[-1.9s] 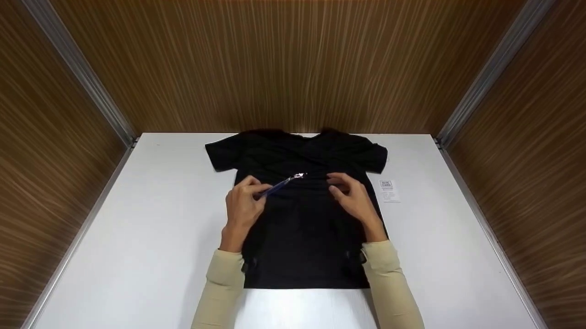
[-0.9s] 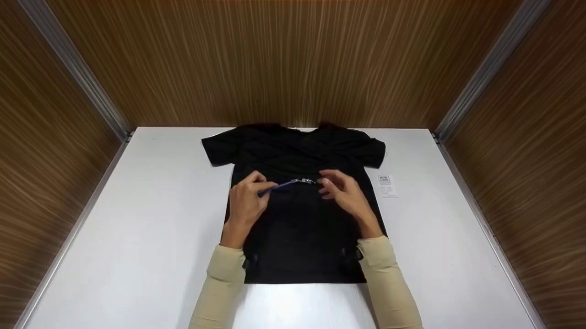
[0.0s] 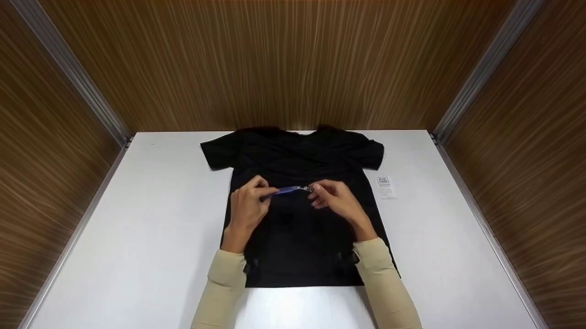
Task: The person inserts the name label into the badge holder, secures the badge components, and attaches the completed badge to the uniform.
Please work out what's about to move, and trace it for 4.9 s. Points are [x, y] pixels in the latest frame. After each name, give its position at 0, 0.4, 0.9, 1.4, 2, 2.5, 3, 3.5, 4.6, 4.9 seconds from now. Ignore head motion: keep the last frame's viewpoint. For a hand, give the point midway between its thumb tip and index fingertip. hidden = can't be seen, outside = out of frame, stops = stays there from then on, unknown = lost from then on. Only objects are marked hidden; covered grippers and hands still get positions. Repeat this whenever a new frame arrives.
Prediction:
left hand: [280, 189] [281, 189] [281, 189] [281, 190] [280, 190] [281, 191] [282, 194] [284, 194] [293, 195] [295, 196]
right hand: [315, 185] [314, 189] [311, 192] stops

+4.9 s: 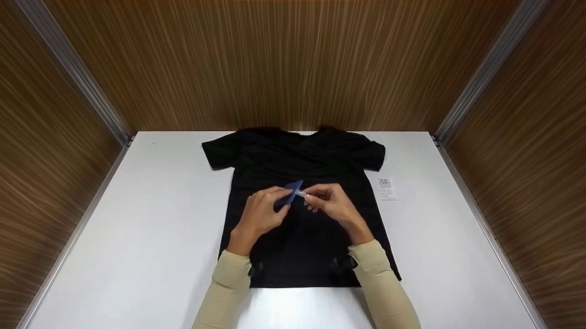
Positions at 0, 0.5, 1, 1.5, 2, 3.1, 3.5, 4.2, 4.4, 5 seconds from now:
blue badge holder: [289, 194] [290, 191] [291, 190] [290, 190] [290, 190] [294, 191] [294, 191] [293, 192] [293, 193] [294, 205]

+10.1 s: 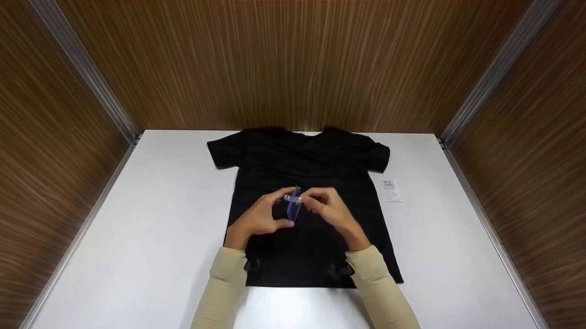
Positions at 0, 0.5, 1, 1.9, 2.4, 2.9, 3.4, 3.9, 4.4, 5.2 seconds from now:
blue badge holder: [294, 207] [292, 207] [291, 205] [283, 200] stops
metal badge clip with clear strap: [297, 199] [298, 201] [299, 200] [306, 198] [312, 196] [316, 195] [324, 191] [326, 189] [333, 191] [335, 192]
left hand: [301, 204] [302, 206] [299, 203] [293, 197] [291, 195] [290, 196] stops
right hand: [306, 198] [305, 200] [307, 199] [313, 197] [320, 195] [325, 194] [331, 191] [334, 189] [342, 191] [345, 191]

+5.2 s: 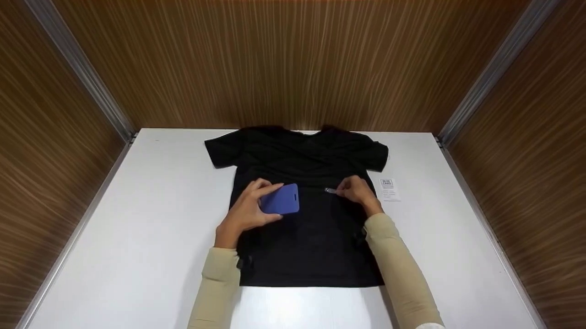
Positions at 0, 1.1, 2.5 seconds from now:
right hand: [344, 190] [345, 189] [381, 178]

